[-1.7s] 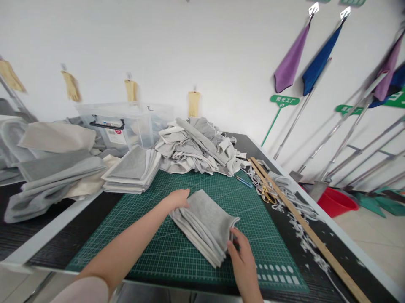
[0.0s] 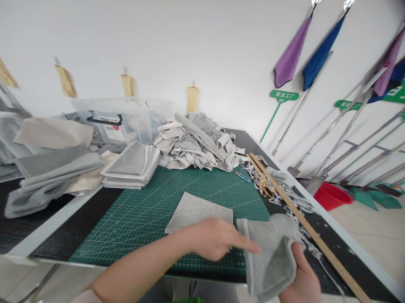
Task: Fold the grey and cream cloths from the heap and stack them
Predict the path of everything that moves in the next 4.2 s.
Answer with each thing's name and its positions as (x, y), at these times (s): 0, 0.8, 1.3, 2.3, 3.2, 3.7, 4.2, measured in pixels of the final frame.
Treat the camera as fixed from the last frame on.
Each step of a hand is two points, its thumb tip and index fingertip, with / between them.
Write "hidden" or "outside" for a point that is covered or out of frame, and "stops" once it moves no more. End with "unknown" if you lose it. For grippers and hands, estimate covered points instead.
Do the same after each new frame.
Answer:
folded grey cloth: (271, 254) (280, 254) (278, 241) (221, 236) stops
folded light grey cloth: (197, 213) (184, 214) (173, 222) (174, 229) (155, 200) (129, 106) hidden
left hand: (226, 243)/(256, 244) (164, 212)/(169, 199) (158, 294)/(182, 240) (168, 260)/(181, 253) (144, 195)/(151, 193) (109, 96)/(109, 96) unknown
right hand: (293, 238)/(276, 235) (297, 244)/(288, 234) (287, 231)/(280, 218) (218, 270)/(215, 241) (218, 260)/(214, 239) unknown

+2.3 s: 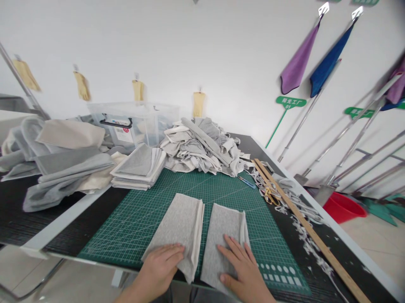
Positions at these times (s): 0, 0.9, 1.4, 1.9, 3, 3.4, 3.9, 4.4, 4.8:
folded grey cloth: (225, 242) (225, 243) (225, 243) (225, 243) (227, 242) (228, 248) (138, 152) (146, 160) (146, 158)
folded light grey cloth: (179, 232) (162, 202) (141, 111) hidden (142, 161) (142, 161) hidden hidden hidden
left hand: (171, 264)/(185, 257) (152, 196)/(158, 195) (126, 102)/(125, 102) unknown
right hand: (222, 278)/(219, 248) (222, 268)/(218, 246) unknown

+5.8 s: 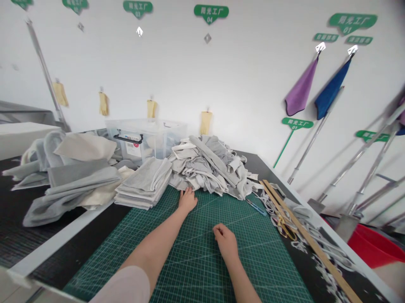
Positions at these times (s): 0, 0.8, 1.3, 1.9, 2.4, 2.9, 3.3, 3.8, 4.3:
cream cloth: (185, 183) (190, 186) (192, 191) (197, 226) (202, 219) (187, 189) (188, 238) (217, 283) (242, 235)
left hand: (195, 198)/(195, 192) (189, 198)/(189, 193) (188, 204)/(191, 205) (185, 248)/(191, 252) (184, 225)/(187, 228) (195, 162)/(200, 162) (222, 198)/(232, 200) (231, 237)/(245, 231) (196, 190)/(198, 191)
right hand: (217, 229)/(213, 234) (218, 227)/(214, 231) (218, 226)/(215, 231) (218, 227)/(215, 226) (223, 226)/(222, 220) (222, 229)/(220, 227) (221, 234)/(228, 199) (255, 297)/(262, 284) unknown

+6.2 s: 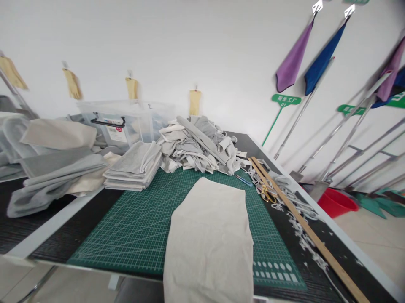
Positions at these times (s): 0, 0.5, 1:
cream cloth: (210, 242) (215, 243) (213, 222)

